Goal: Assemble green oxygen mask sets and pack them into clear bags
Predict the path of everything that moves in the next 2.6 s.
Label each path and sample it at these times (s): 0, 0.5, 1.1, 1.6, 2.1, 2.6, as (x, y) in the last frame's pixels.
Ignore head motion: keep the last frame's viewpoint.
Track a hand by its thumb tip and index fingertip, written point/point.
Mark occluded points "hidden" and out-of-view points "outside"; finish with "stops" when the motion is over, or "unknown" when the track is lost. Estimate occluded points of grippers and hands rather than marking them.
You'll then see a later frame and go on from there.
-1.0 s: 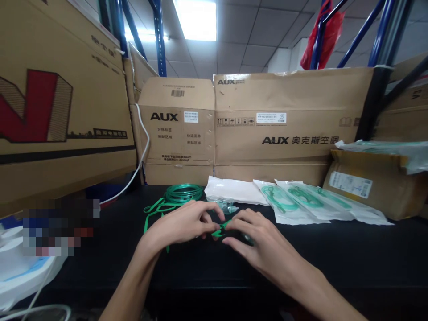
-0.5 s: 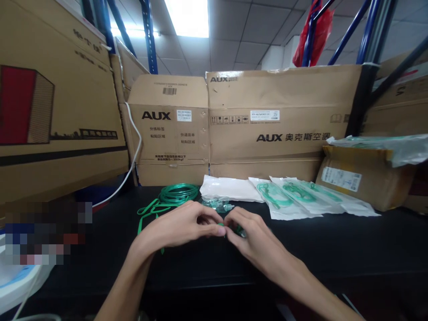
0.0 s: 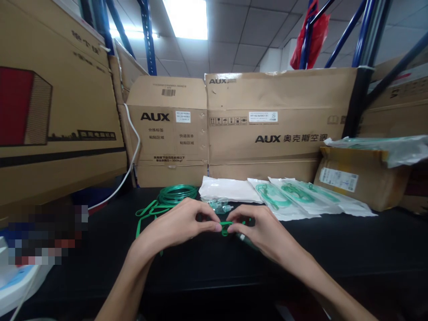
translucent green oxygen mask: (247, 240) (247, 240) (249, 228) (252, 210) (245, 210) (243, 209)
green elastic strap: (225, 227) (232, 228) (230, 234) (230, 233) (225, 237) (224, 239)
left hand: (223, 227)/(219, 232) (229, 225)/(225, 231) (228, 219)/(228, 224) (232, 212)/(230, 216) (232, 208)/(233, 209) (230, 206)/(232, 208)
right hand: (227, 228)/(226, 226) (233, 227)/(230, 217) (253, 241)/(240, 218) (247, 209)/(243, 205) (246, 203)/(240, 202) (249, 197)/(237, 197)

